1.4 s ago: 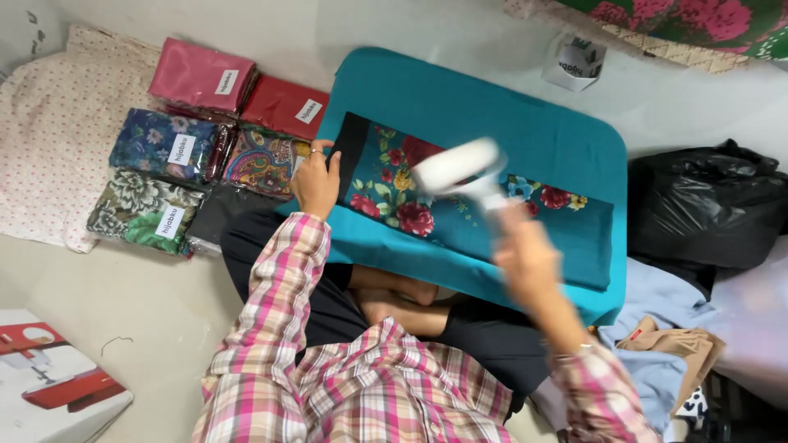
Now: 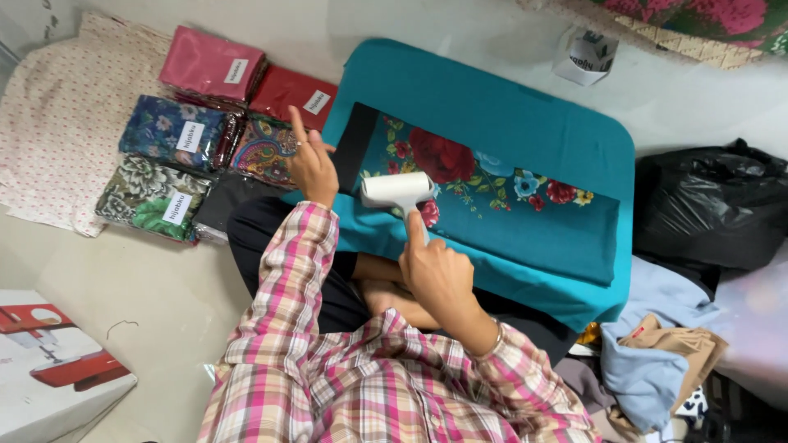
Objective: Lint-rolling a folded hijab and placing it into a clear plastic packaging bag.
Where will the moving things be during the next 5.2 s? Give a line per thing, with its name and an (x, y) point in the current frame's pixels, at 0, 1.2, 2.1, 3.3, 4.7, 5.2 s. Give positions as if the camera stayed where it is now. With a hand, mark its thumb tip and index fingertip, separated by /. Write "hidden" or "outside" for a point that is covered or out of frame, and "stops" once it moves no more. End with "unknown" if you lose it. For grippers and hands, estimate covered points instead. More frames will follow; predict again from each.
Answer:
white lint roller: (403, 199) (418, 201) (460, 198) (536, 243) (607, 234) (587, 248)
left hand: (314, 132)/(287, 106) (355, 159)/(371, 126) (368, 161)/(381, 127) (384, 171)/(383, 138) stops
right hand: (410, 251)/(417, 211) (421, 256)/(430, 218) (460, 242)/(473, 210) (532, 291)/(548, 263) (594, 278)/(616, 254) (577, 292)/(594, 265)

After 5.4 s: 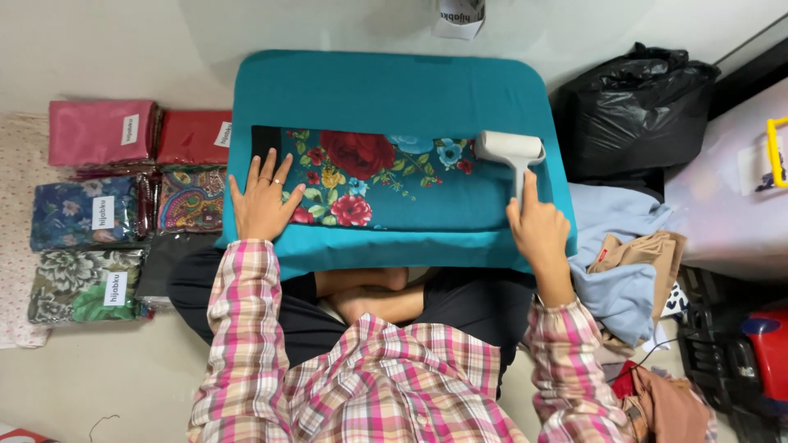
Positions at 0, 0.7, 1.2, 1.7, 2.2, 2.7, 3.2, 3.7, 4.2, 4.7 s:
white lint roller: (515, 156) (477, 177) (440, 152) (391, 145) (344, 165) (303, 192) (304, 192) (349, 191) (431, 175) (516, 169)
left hand: (303, 186)/(291, 155) (303, 185)/(291, 156) (293, 181)/(286, 157) (263, 185)/(268, 158) (259, 185)/(263, 161) (228, 177)/(222, 159) (266, 185)/(244, 147) (304, 185)/(285, 155) stops
right hand: (513, 200)/(527, 173) (474, 217)/(489, 186) (439, 195)/(452, 165) (398, 194)/(404, 159) (358, 218)/(359, 179) (327, 249)/(322, 208) (329, 245)/(321, 205) (370, 243)/(362, 202) (437, 222)/(443, 186) (509, 210)/(524, 182)

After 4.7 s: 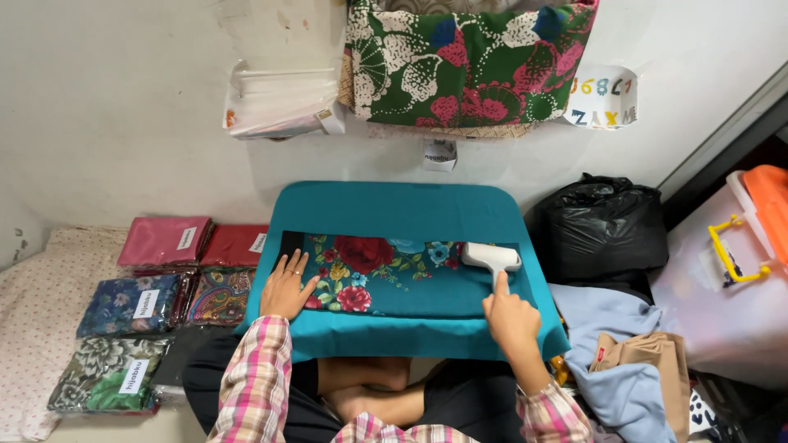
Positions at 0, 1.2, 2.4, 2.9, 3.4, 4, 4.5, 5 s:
white lint roller: (494, 263) (568, 117) (508, 182) stops
teal floral hijab: (400, 276) (400, 276) (398, 273) (397, 248) (402, 284) (348, 266) (343, 273) (341, 266)
left hand: (319, 279)/(307, 255) (318, 280)/(305, 257) (291, 239)/(291, 230) (259, 266)/(275, 260) (411, 276)/(410, 260) (315, 248)/(320, 237) (296, 259)/(298, 257) (293, 268)/(285, 257)
right hand: (493, 299)/(504, 275) (599, 158)/(619, 137) (512, 253)/(517, 248) (560, 279)/(559, 268) (532, 306)/(550, 311) (364, 284)/(353, 255) (400, 272)/(401, 253) (359, 275)/(369, 248)

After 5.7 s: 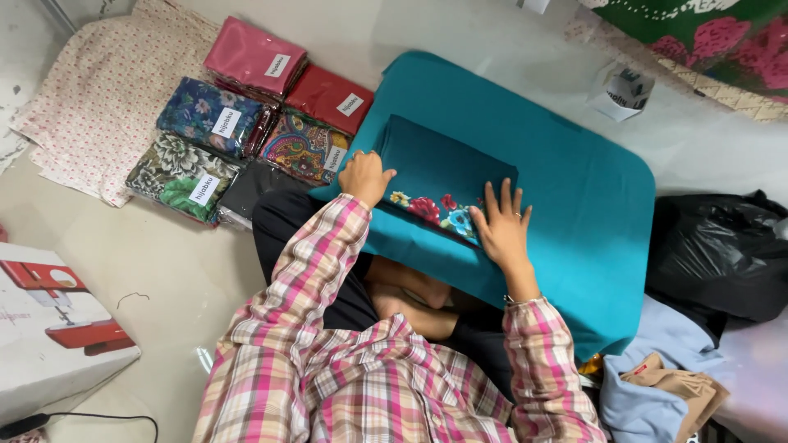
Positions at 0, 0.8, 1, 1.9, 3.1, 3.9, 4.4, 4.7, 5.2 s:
white lint roller: outside outside outside outside (515, 206) (541, 253) (510, 149) (521, 237) (545, 174)
teal floral hijab: (443, 181) (546, 248) (637, 181) (496, 207) stops
left hand: (394, 176)/(372, 164) (521, 193)/(543, 157) (544, 132)/(577, 140) (481, 222)/(479, 185) (470, 227)/(459, 231) (472, 224)/(459, 228) (469, 218)/(458, 223) (463, 202)/(457, 211) (498, 195)/(492, 164)
right hand: (470, 210)/(487, 185) (592, 214)/(614, 215) (672, 195)/(682, 191) outside (513, 247)/(521, 222) (530, 304)/(545, 275) (501, 182)/(511, 157) (510, 296)/(518, 262) (521, 217)/(539, 194)

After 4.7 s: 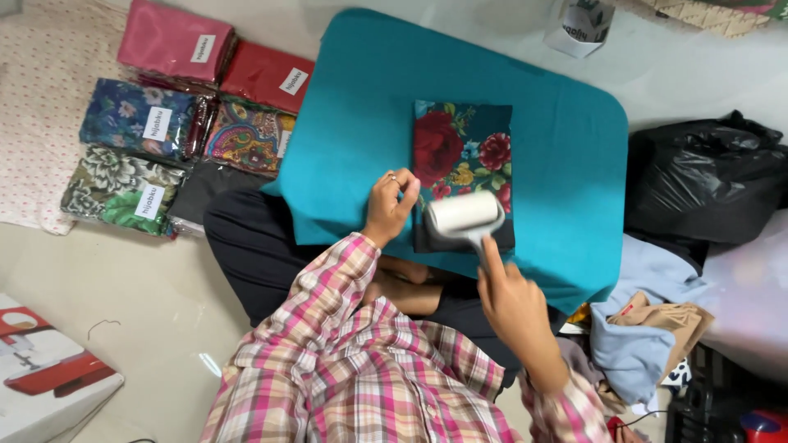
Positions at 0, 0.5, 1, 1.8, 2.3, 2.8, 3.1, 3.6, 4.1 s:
white lint roller: (472, 224) (497, 143) (628, 207) outside stops
teal floral hijab: (462, 176) (462, 176) (462, 176) (462, 176) (466, 175) (465, 171) (459, 152) (462, 151) (465, 152)
left hand: (419, 182)/(416, 192) (458, 168)/(447, 135) (464, 237)/(471, 191) (414, 240)/(447, 219) (422, 223)/(448, 208) (439, 189)/(413, 192) (441, 132)/(431, 125) (424, 132)/(415, 108) (452, 124)/(440, 111)
right hand: (481, 275)/(485, 238) (486, 186)/(502, 158) (616, 268)/(643, 235) outside (479, 247)/(475, 221) (514, 225)/(509, 208) (496, 140)/(499, 144) (502, 137)/(510, 136) (501, 139)/(513, 122)

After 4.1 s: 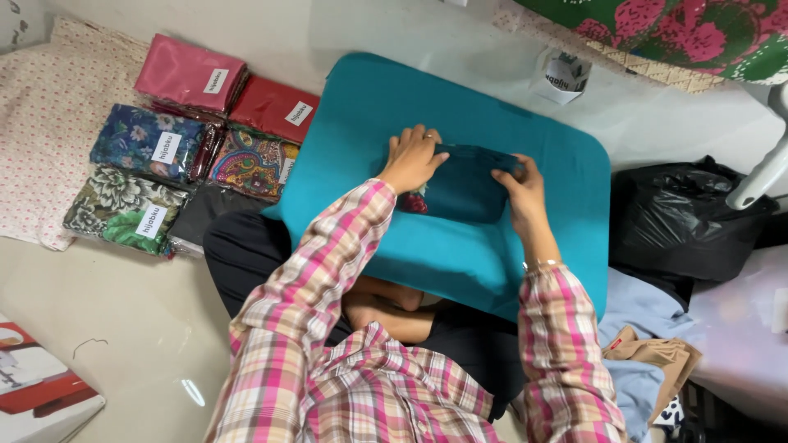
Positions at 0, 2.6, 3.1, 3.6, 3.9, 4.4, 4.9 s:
teal floral hijab: (458, 183) (552, 240) (554, 244) stops
clear plastic packaging bag: hidden hidden hidden hidden (448, 243) (408, 265) (402, 265)
right hand: (492, 172)/(503, 157) (601, 248)/(607, 247) (603, 249)/(609, 248) (612, 261)/(640, 256) (503, 250)/(509, 200) (470, 263)/(471, 255) (484, 275)/(485, 269)

